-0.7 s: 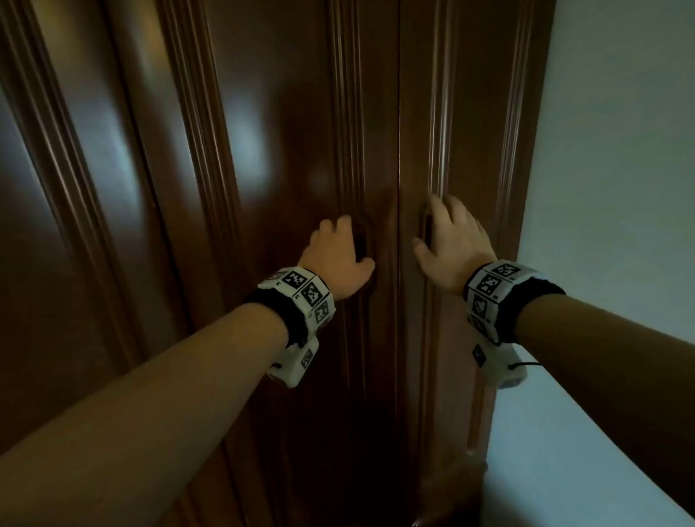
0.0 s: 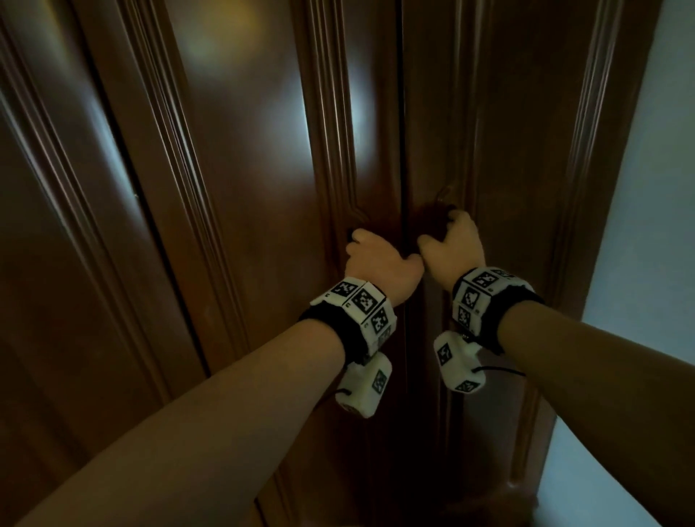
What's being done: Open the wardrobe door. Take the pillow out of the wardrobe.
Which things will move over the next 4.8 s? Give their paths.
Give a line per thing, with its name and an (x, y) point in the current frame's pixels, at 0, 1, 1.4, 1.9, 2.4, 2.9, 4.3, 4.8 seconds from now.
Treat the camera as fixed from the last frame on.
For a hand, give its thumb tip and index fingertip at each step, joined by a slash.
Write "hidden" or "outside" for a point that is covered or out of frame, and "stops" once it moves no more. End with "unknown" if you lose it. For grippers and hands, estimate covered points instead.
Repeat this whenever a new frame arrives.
brown wooden wardrobe door: (282, 217) (96, 246) outside hidden hidden hidden hidden hidden
brown wooden wardrobe door: (510, 217) (650, 202) outside outside (645, 166) stops
blue plaid pillow: hidden hidden (221, 162) (221, 162) (221, 162) (221, 162) (279, 151) (358, 184)
left hand: (416, 253)/(367, 240) (284, 359)/(218, 346) (106, 391)/outside (209, 397)/(12, 299) (284, 384)/(224, 333) (273, 276)/(229, 260) (255, 209)/(264, 203) (285, 198)/(282, 175)
right hand: (418, 236)/(450, 213) (574, 285)/(637, 282) (681, 324)/outside outside outside (391, 253)/(408, 227) (306, 181)/(244, 145) (366, 202)/(336, 135)

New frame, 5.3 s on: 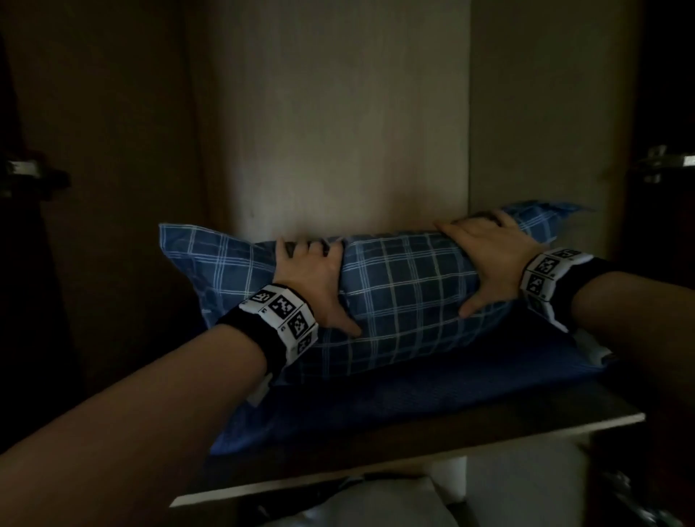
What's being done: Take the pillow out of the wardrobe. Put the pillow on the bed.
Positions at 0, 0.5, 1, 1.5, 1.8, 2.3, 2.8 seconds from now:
blue plaid pillow: (391, 299) (388, 313) outside hidden hidden hidden hidden
left hand: (363, 334)/(339, 240) (347, 338)/(333, 292) (483, 467)/(474, 377) unknown
right hand: (455, 320)/(437, 224) (448, 328)/(426, 255) outside unknown

